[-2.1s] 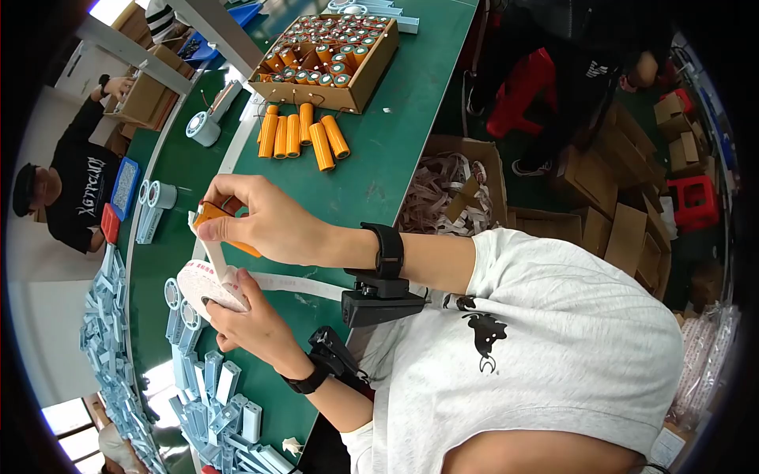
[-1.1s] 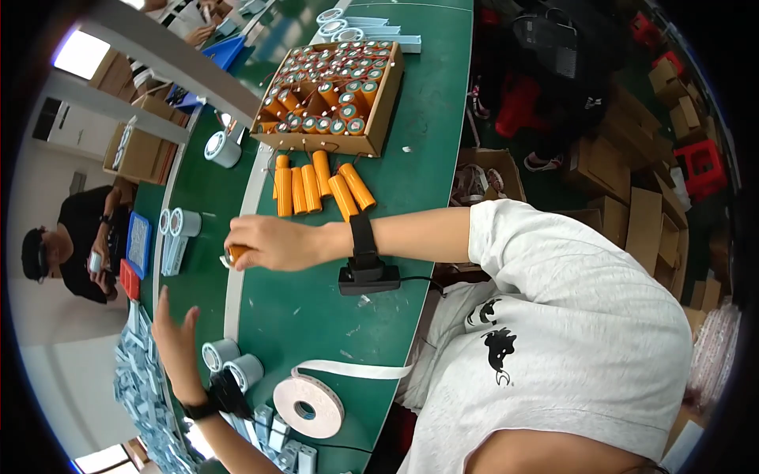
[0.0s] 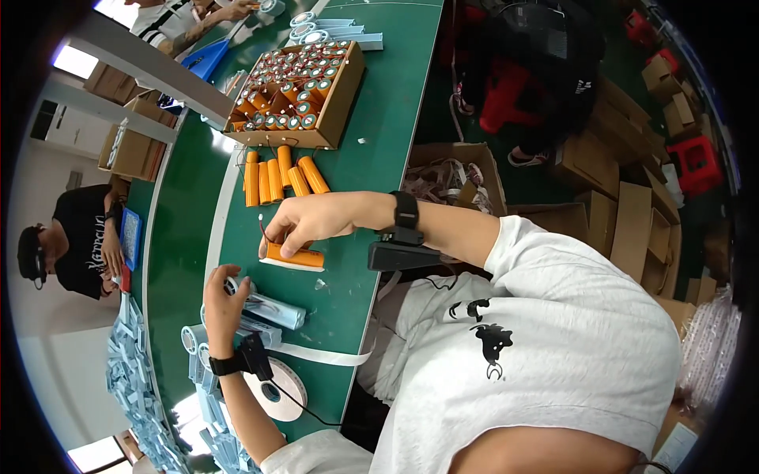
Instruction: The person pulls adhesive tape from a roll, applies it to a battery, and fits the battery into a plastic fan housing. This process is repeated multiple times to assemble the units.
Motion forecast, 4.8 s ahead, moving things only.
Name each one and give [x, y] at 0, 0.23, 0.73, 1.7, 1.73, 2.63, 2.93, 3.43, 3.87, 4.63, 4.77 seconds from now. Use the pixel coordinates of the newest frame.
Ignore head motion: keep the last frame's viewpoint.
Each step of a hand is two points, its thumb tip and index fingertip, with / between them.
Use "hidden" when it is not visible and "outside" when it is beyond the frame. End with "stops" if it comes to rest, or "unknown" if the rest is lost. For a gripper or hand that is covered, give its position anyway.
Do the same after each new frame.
orange battery with wires: [293, 256] [305, 254] [274, 278] hidden hidden [285, 300] [284, 304] [282, 313] [264, 296] [280, 289] [269, 293]
light blue fan housing: [261, 305] [281, 291] [255, 306] [243, 329] [244, 329] [268, 321] [257, 320] [271, 326] [243, 305] [253, 297] [244, 298]
light blue fan housing: [250, 328] [227, 318] stops
left hand: [252, 284]/[228, 257] [266, 287]/[238, 270] [272, 305]/[268, 292] [252, 289]/[248, 280] [253, 289]/[249, 280] [255, 297]/[251, 290] [261, 296]/[255, 293] [259, 299]/[254, 299] [267, 299]/[258, 299] stops
right hand: [284, 258]/[276, 258] [295, 254]/[279, 250] [281, 273]/[271, 265] [286, 289]/[272, 288] [287, 288]/[273, 287] [280, 286]/[265, 277] [281, 298]/[272, 287] [285, 304]/[278, 286] [287, 297]/[275, 290] stops

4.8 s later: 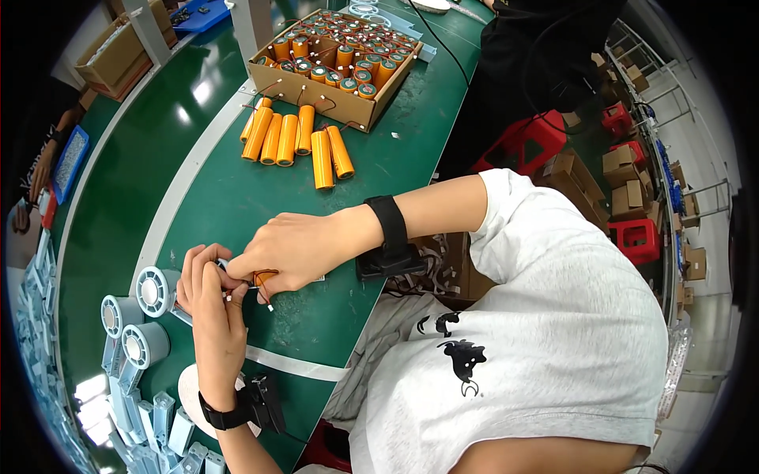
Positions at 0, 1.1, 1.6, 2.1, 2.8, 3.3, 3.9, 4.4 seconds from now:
white adhesive tape roll: [211, 397] [211, 397] [216, 396] [203, 463] [195, 393] [239, 396] [232, 401] [232, 401]
orange battery with wires: [266, 277] [151, 150] [241, 102] [241, 102] [241, 102] [241, 102] [241, 102] hidden
orange battery with wires: [339, 152] [341, 152] [376, 145] [306, 382] [244, 376] [214, 222] [322, 357] [275, 337]
light blue fan housing: [237, 275] [138, 158] [216, 123] stops
light blue fan housing: [167, 296] [167, 296] [167, 296] [167, 296] [167, 296] [167, 296] [218, 313] [245, 317]
left hand: [239, 291]/[231, 286] [107, 196]/[103, 165] [243, 402]/[187, 393] [239, 438]/[198, 460] [245, 378]/[195, 391] [278, 384]/[231, 396] [216, 342]/[222, 312] [229, 325]/[227, 309]
right hand: [266, 290]/[257, 277] [325, 140]/[334, 140] [354, 167]/[355, 144] [300, 413]/[298, 395] [219, 381]/[194, 341] [175, 235]/[172, 230] [302, 352]/[274, 332] [263, 322]/[251, 304]

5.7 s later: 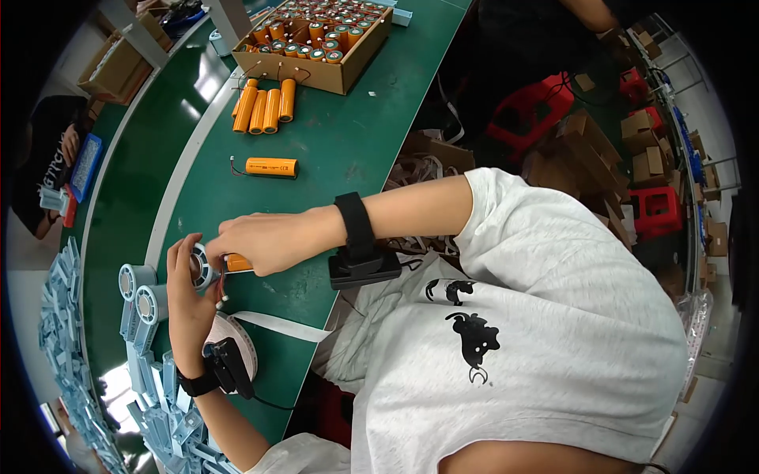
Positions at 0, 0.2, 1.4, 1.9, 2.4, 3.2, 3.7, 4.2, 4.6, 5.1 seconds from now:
white adhesive tape roll: [228, 350] [228, 350] [219, 346] [198, 355] [144, 348] [178, 299] [220, 358] [274, 342] stops
orange battery with wires: [241, 262] [243, 263] [176, 109] [176, 109] [176, 109] [176, 109] [176, 109] hidden hidden hidden
orange battery with wires: [272, 167] [272, 167] [293, 199] [241, 274] [267, 243] [188, 232] [131, 336] [187, 294] [202, 166] [250, 177]
light blue fan housing: [221, 264] [225, 261] [183, 75] stops
light blue fan housing: [149, 313] [149, 313] [149, 313] [149, 313] [149, 313] [149, 313] [149, 313] [196, 283] [225, 230] [228, 216]
left hand: [216, 288]/[199, 238] [210, 289]/[193, 239] [206, 317]/[188, 318] [240, 350]/[203, 359] [183, 329]/[147, 352] [226, 280]/[183, 301] [231, 383]/[210, 376] [174, 308]/[160, 257] [223, 253]/[206, 222] [220, 245]/[222, 235]
right hand: [244, 266]/[216, 264] [250, 261]/[228, 247] [268, 202]/[244, 200] [232, 304]/[227, 289] [255, 289]/[260, 277] [170, 237]/[170, 224] [138, 339]/[134, 327] [217, 285]/[211, 275] [229, 217]/[194, 201] [265, 222]/[252, 204]

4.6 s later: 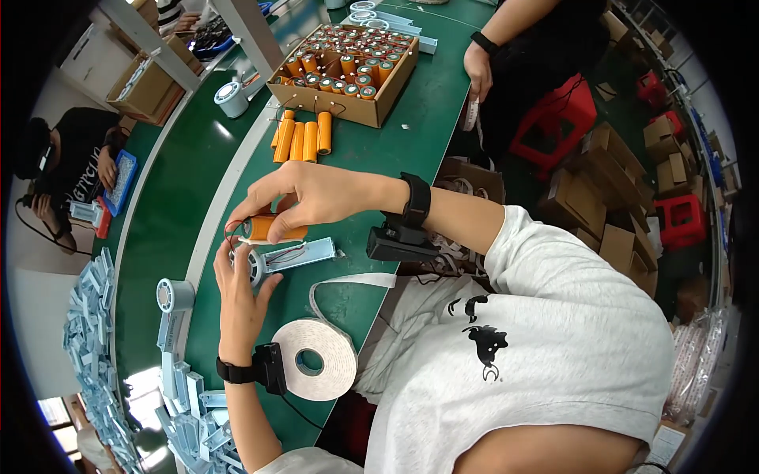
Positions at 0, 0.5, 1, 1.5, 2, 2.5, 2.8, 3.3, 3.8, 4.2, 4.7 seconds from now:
white adhesive tape roll: [313, 360] [313, 360] [313, 360] [313, 360] [313, 360] [307, 354] [210, 365] [206, 344] [230, 317] [241, 314] [262, 366]
orange battery with wires: [277, 229] [313, 219] [314, 249] [285, 183] [265, 134] stops
orange battery with wires: [325, 133] [325, 133] [325, 133] [325, 133] [346, 190] [374, 264] [333, 305] [310, 226] [244, 275] [238, 255] [248, 247]
light blue fan housing: [275, 260] [281, 251] [280, 259] [251, 199] [243, 154] stops
left hand: [267, 276]/[251, 247] [265, 269]/[267, 260] [255, 268]/[243, 247] [215, 233]/[203, 197] [220, 246]/[200, 235] [352, 368]/[311, 360] [258, 343]/[207, 364] [256, 327]/[207, 337] [280, 318]/[231, 315] [284, 306]/[243, 319] [273, 374]/[257, 374]
right hand: [278, 248]/[245, 233] [310, 252]/[298, 234] [294, 260]/[276, 249] [265, 207]/[264, 203] [344, 145]/[336, 130] [359, 286]/[367, 280] [341, 352]/[350, 341] [303, 252]/[301, 250] [246, 287]/[246, 270] [224, 245]/[223, 245] [170, 348]/[169, 343]

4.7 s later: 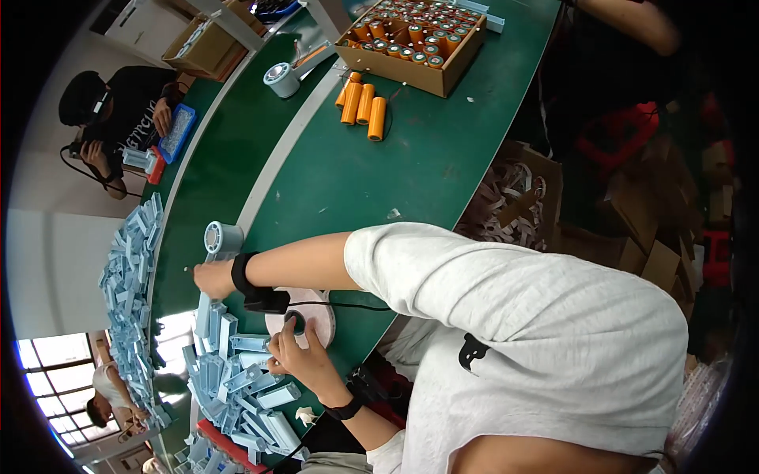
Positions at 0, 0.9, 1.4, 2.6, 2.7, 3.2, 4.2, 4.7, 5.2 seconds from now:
white adhesive tape roll: [299, 318] [301, 321] [301, 321] [301, 321] [301, 321] [301, 321] [295, 305] [218, 294] [271, 258]
orange battery with wires: [306, 197] [327, 180] [329, 231] [339, 227] [338, 227] [288, 165] [287, 57] stops
orange battery with wires: [377, 118] [377, 118] [377, 118] [377, 118] [377, 118] [377, 118] [378, 130] [393, 255] [332, 214]
light blue fan housing: [221, 246] [313, 231] [314, 234] [311, 229] [310, 227] [268, 168] [274, 75] stops
left hand: [308, 327]/[292, 325] [309, 257]/[308, 217] [301, 241]/[303, 227] [290, 229]/[282, 207] [295, 231]/[285, 205] [249, 181]/[236, 148] [328, 319]/[290, 311] [266, 261]/[214, 272] [318, 270]/[277, 256]
right hand: [210, 292]/[210, 287] [336, 195]/[313, 185] [322, 234]/[301, 219] [335, 228]/[331, 224] [335, 231]/[323, 227] [305, 164]/[306, 160] [381, 138]/[388, 127] [366, 286]/[379, 273] [315, 234]/[311, 216]

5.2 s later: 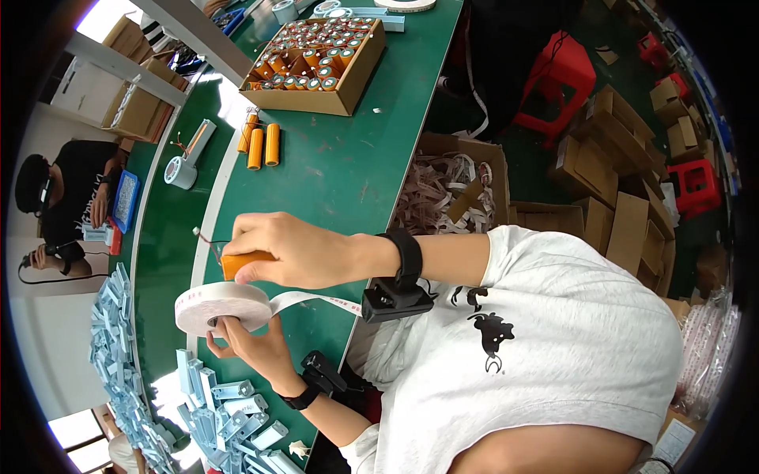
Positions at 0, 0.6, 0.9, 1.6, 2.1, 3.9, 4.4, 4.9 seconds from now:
white adhesive tape roll: [223, 308] [234, 301] [273, 297] [268, 274] stops
orange battery with wires: [247, 264] [220, 250] [225, 118] [247, 183] [258, 193] [251, 200] [246, 196] [248, 194]
left hand: [270, 310]/[228, 305] [279, 295]/[249, 305] [313, 300]/[283, 299] outside outside unknown
right hand: [242, 283]/[237, 266] [207, 245]/[210, 244] [223, 103]/[218, 101] [241, 178]/[234, 169] [251, 180]/[246, 176] [246, 193]/[234, 188] [250, 197]/[234, 186] [251, 194]/[236, 182]

